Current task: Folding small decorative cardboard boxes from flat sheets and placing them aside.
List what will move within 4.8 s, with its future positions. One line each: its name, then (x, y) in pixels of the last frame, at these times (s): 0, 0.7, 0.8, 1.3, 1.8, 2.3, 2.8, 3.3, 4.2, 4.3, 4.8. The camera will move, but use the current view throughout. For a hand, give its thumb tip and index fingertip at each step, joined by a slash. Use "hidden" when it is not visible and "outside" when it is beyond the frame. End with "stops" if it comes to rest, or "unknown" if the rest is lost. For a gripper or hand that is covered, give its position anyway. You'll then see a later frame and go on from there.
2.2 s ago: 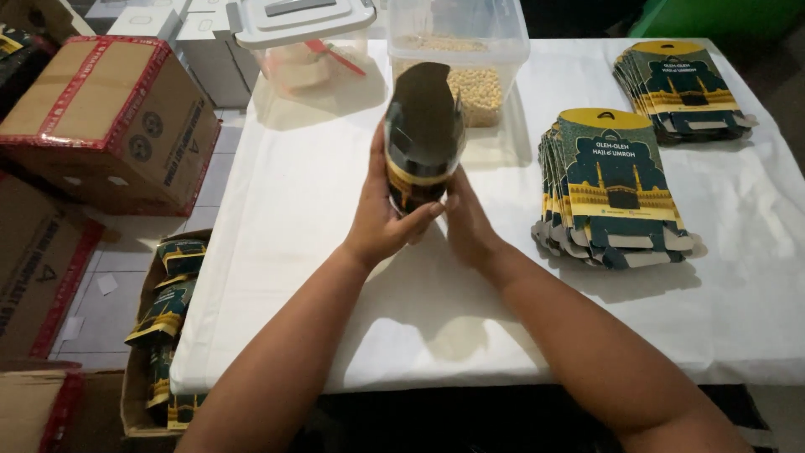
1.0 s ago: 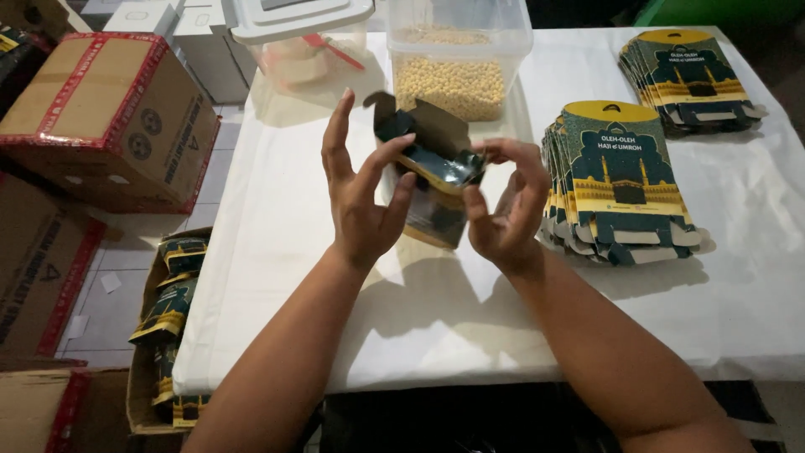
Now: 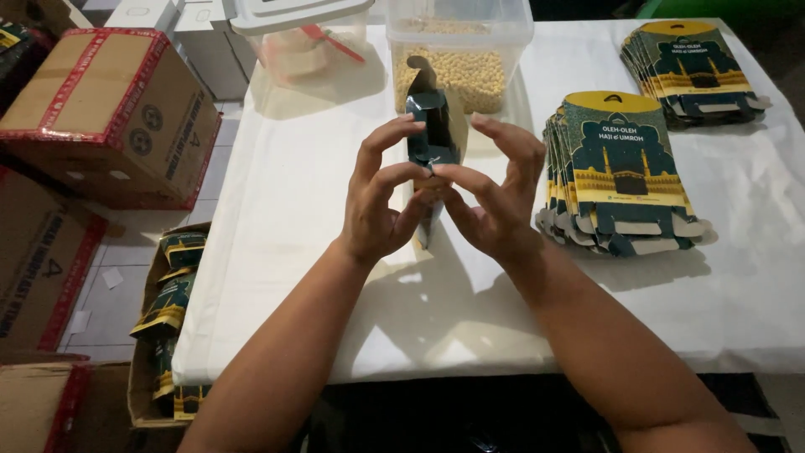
green and yellow decorative cardboard box: (433, 141) (452, 133) (457, 131) (438, 136) (431, 134) (432, 128) (434, 145) (444, 141) (444, 146) (445, 146) (426, 151)
left hand: (433, 194)/(429, 171) (423, 175)/(409, 119) (435, 181)/(435, 131) (441, 189)/(439, 145) (433, 185)/(422, 169) (422, 176)/(399, 146) (409, 163)/(394, 139) (425, 173)/(426, 142) (434, 169)/(437, 147) (433, 169)/(437, 151) (426, 168)/(425, 155)
right hand: (436, 177)/(435, 166) (467, 147)/(477, 124) (471, 145)/(470, 131) (443, 178)/(447, 176) (441, 177)/(445, 176) (425, 206)/(415, 163) (482, 160)/(475, 140) (430, 163)/(441, 156) (449, 154)/(453, 166) (449, 156)/(455, 166) (459, 159)/(435, 132)

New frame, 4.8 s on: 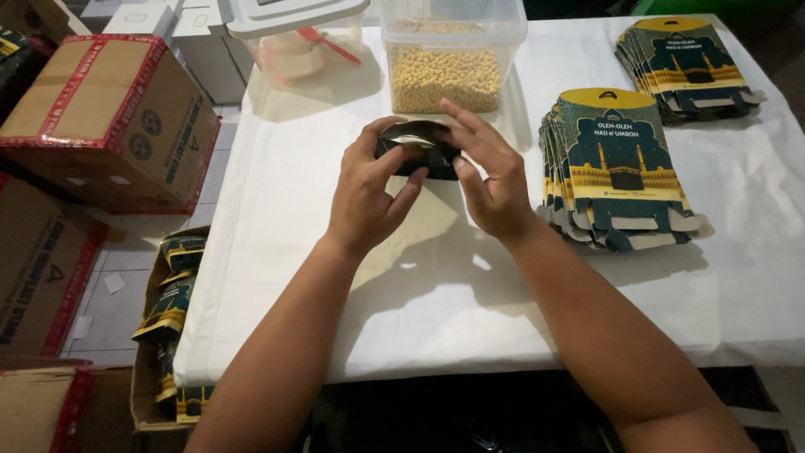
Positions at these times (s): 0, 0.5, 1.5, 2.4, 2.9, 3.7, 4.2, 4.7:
green and yellow decorative cardboard box: (421, 150) (416, 155) (423, 131) (417, 142) (440, 164) (434, 137) (426, 164) (423, 165)
left hand: (422, 167)/(421, 154) (420, 175)/(424, 161) (400, 148)/(389, 132) (444, 203)/(403, 125) (451, 213)/(431, 175) (442, 196)/(429, 136) (417, 194)/(398, 151) (420, 202)/(401, 157)
right hand: (453, 158)/(430, 131) (440, 164)/(436, 156) (454, 147)/(459, 120) (439, 195)/(438, 164) (456, 172)/(469, 112) (421, 181)/(467, 104) (429, 203)/(454, 120) (428, 199)/(448, 152)

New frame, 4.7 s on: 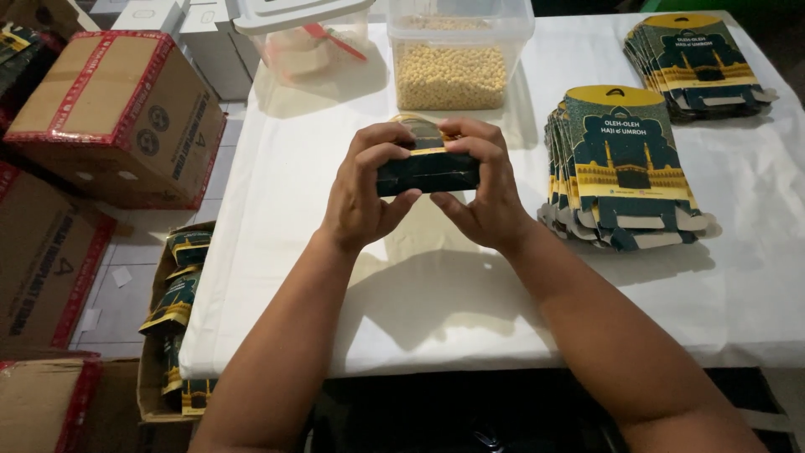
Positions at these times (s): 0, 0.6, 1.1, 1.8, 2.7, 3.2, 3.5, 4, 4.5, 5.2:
green and yellow decorative cardboard box: (426, 161) (445, 137) (437, 120) (437, 147) (430, 157) (426, 161) (428, 161) (428, 175) (429, 174) (430, 168)
left hand: (423, 198)/(404, 153) (413, 162)/(396, 117) (392, 144)/(348, 93) (437, 181)/(391, 109) (420, 167)/(420, 139) (414, 157)/(399, 141) (408, 158)/(383, 110) (414, 167)/(398, 167) (412, 163)/(394, 162) (423, 177)/(406, 150)
right hand: (431, 195)/(451, 148) (438, 154)/(492, 103) (461, 140)/(513, 89) (431, 169)/(496, 93) (434, 167)/(450, 131) (447, 159)/(471, 129) (450, 156)/(486, 109) (444, 168)/(470, 148) (462, 151)/(456, 142) (438, 163)/(410, 163)

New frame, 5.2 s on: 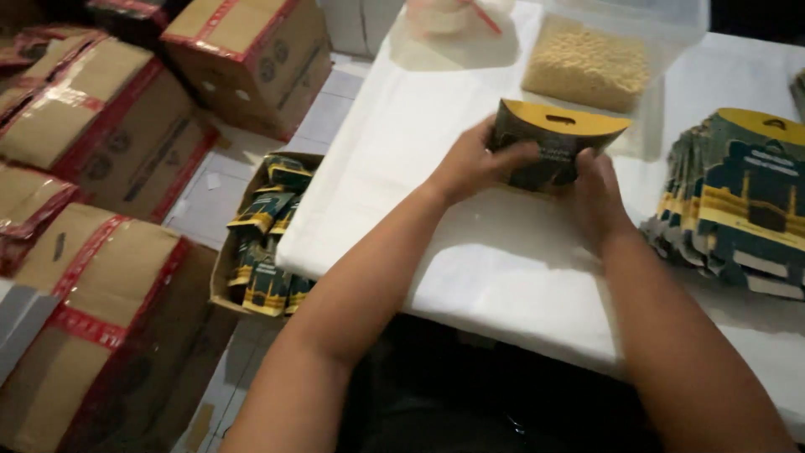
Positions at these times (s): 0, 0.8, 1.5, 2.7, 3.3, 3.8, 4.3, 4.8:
green and yellow decorative cardboard box: (553, 146) (260, 159) hidden hidden hidden hidden hidden hidden
green and yellow decorative cardboard box: (761, 191) (761, 191) (761, 191) outside (532, 98) (545, 111) (561, 118) (549, 140)
left hand: (543, 153)/(530, 125) (213, 170)/(186, 153) (503, 110)/(493, 84) (516, 174)/(514, 151) (492, 109)/(497, 101) (539, 162)/(520, 81) (550, 188)/(519, 68) (531, 161)/(534, 134)
right hand: (572, 139)/(532, 137) (518, 189)/(514, 175) (524, 170)/(545, 145) outside (649, 108)/(635, 87) (511, 177)/(561, 110) (575, 148)/(626, 107) (565, 160)/(572, 130)

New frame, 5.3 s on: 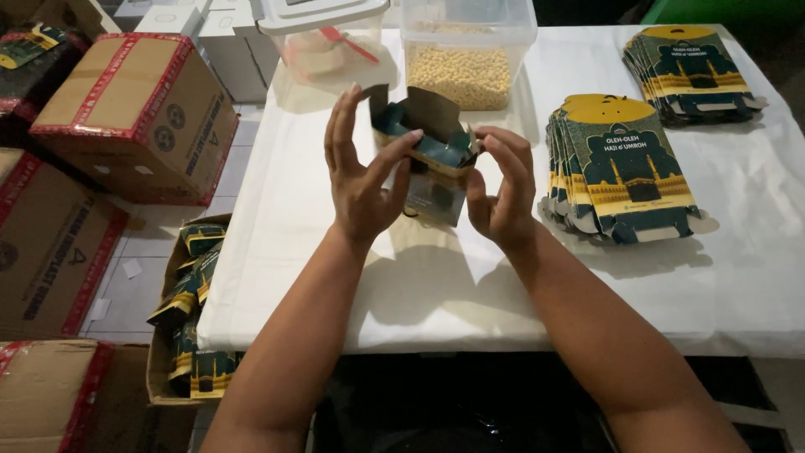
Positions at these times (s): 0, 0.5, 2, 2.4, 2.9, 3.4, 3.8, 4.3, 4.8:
green and yellow decorative cardboard box: (425, 151) (430, 148) (464, 130) (453, 131) (442, 128) (434, 124) (427, 114) (435, 140) (448, 146)
left hand: (408, 151)/(418, 132) (427, 187)/(430, 159) (428, 167)/(437, 144) (450, 185)/(456, 165) (438, 177)/(434, 162) (435, 175)/(434, 163) (417, 161)/(397, 131) (416, 156)/(406, 132) (441, 177)/(441, 147)
right hand: (471, 174)/(486, 138) (436, 195)/(449, 161) (479, 144)/(475, 119) (451, 165)/(444, 149) (453, 165)/(459, 162) (439, 169)/(443, 163) (411, 206)/(406, 154) (471, 155)/(466, 143) (444, 155)/(452, 164)

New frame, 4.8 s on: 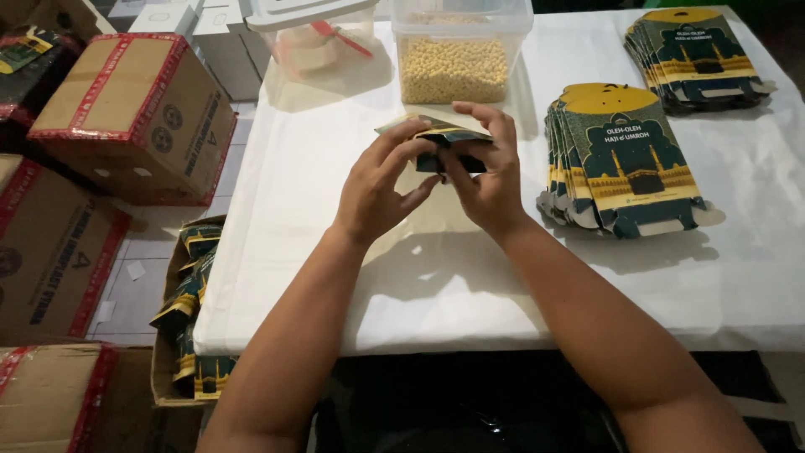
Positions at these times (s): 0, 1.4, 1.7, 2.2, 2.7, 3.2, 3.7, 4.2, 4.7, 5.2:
green and yellow decorative cardboard box: (440, 143) (423, 154) (424, 154) (408, 145) (424, 127) (417, 127) (423, 147) (442, 160) (438, 149) (435, 149)
left hand: (436, 175)/(435, 144) (423, 167)/(423, 155) (424, 170)/(428, 157) (414, 155)/(410, 146) (396, 145)/(389, 124) (390, 142)/(341, 109) (451, 199)/(415, 131) (447, 205)/(439, 166) (441, 195)/(425, 159) (445, 192)/(425, 151)
right hand: (438, 152)/(447, 160) (440, 166)/(430, 142) (439, 159)/(439, 151) (427, 167)/(428, 137) (450, 147)/(458, 119) (444, 158)/(482, 96) (450, 196)/(446, 158) (441, 174)/(467, 108) (446, 161)/(456, 110) (443, 167)/(454, 109)

